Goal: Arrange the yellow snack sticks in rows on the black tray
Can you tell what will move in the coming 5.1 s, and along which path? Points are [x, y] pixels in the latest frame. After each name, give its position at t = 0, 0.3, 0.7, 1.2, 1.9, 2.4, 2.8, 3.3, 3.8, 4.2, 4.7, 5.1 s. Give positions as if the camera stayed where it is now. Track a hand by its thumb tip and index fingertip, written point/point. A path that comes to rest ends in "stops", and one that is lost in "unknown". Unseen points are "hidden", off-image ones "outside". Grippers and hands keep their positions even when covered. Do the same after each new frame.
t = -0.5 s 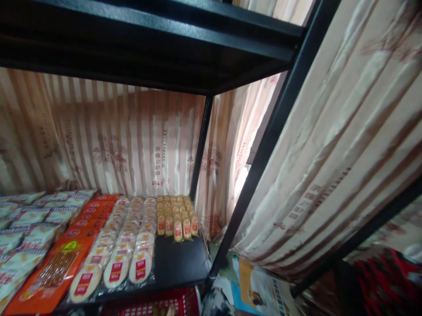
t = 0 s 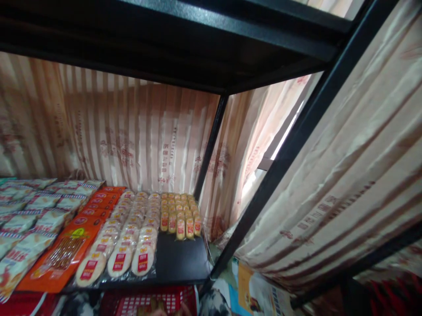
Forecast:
yellow snack stick packet with red label: hidden hidden outside [174, 302] [174, 306] outside [166, 311] outside [162, 314] [164, 308] [171, 301] [175, 292]

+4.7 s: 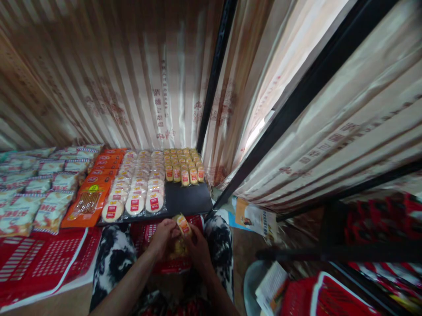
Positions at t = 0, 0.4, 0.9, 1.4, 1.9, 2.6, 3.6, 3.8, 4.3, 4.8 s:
yellow snack stick packet with red label: [183, 226] [185, 220] [183, 217] [184, 211] [181, 200] [178, 189] [178, 181] stops
right hand: [187, 233]/[186, 225] [188, 228]/[188, 222] [187, 222]/[185, 221] [188, 216]/[186, 214] [185, 209]/[184, 201] [182, 199]/[181, 190] [181, 193]/[181, 182] [181, 193]/[181, 182] [179, 193]/[179, 183] [181, 195]/[180, 187]

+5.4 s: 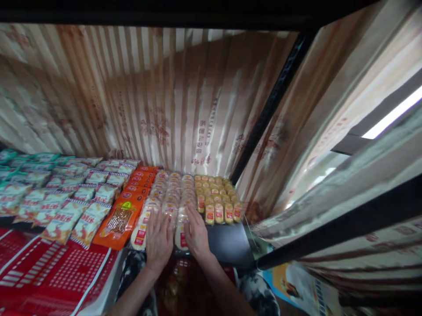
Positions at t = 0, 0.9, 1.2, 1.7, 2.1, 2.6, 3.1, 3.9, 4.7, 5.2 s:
left hand: [169, 228]/[170, 214] [160, 220]/[157, 206] [140, 208]/[139, 197] [135, 211]/[137, 200] [135, 209]/[136, 199] [139, 200]/[140, 191] [139, 200]/[139, 191] [136, 201]/[137, 193] stops
right hand: [188, 222]/[185, 208] [167, 205]/[167, 196] [148, 200]/[148, 192] [139, 197]/[140, 194] [141, 193]/[141, 189] [144, 188]/[145, 185] [144, 187]/[144, 184] [139, 193]/[137, 188] [132, 189]/[130, 186] [133, 189]/[131, 186]

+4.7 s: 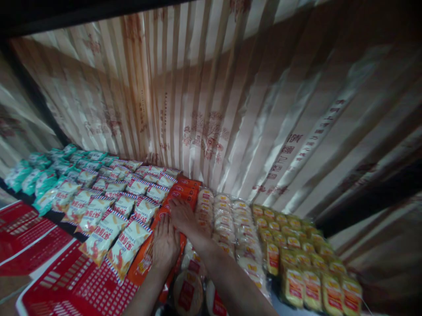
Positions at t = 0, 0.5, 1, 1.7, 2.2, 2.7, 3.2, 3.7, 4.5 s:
left hand: [175, 232]/[173, 217] [176, 232]/[173, 218] [176, 231]/[173, 218] [177, 232]/[173, 218] [177, 232]/[173, 217] [181, 233]/[175, 218] [182, 234]/[181, 218] [180, 233]/[180, 219] [177, 234]/[175, 219]
right hand: [172, 212]/[169, 205] [173, 210]/[170, 204] [172, 211]/[170, 203] [173, 212]/[170, 203] [180, 211]/[178, 202] unknown

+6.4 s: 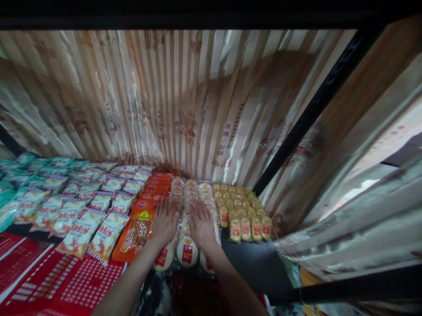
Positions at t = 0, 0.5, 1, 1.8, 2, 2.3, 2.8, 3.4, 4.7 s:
left hand: [175, 214]/[173, 201] [179, 216]/[178, 203] [186, 209]/[186, 199] [190, 209]/[189, 199] [186, 225]/[183, 208] [181, 248]/[180, 230] [181, 247]/[179, 229] [173, 254]/[171, 235] [199, 273]/[202, 252]
right hand: [192, 219]/[191, 206] [187, 218]/[189, 206] [191, 205]/[191, 196] [198, 203]/[197, 193] [207, 223]/[206, 209] [206, 245]/[204, 229] [203, 244]/[202, 229] [203, 244]/[202, 229] [205, 250]/[205, 233]

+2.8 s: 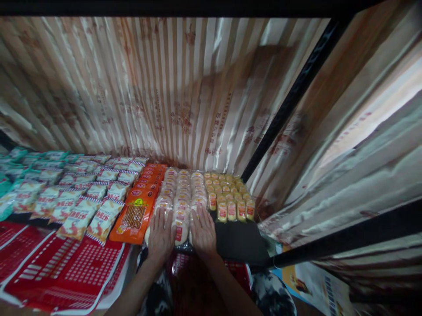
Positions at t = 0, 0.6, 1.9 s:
left hand: [173, 226]/[171, 211] [166, 232]/[163, 216] [189, 246]/[191, 229]

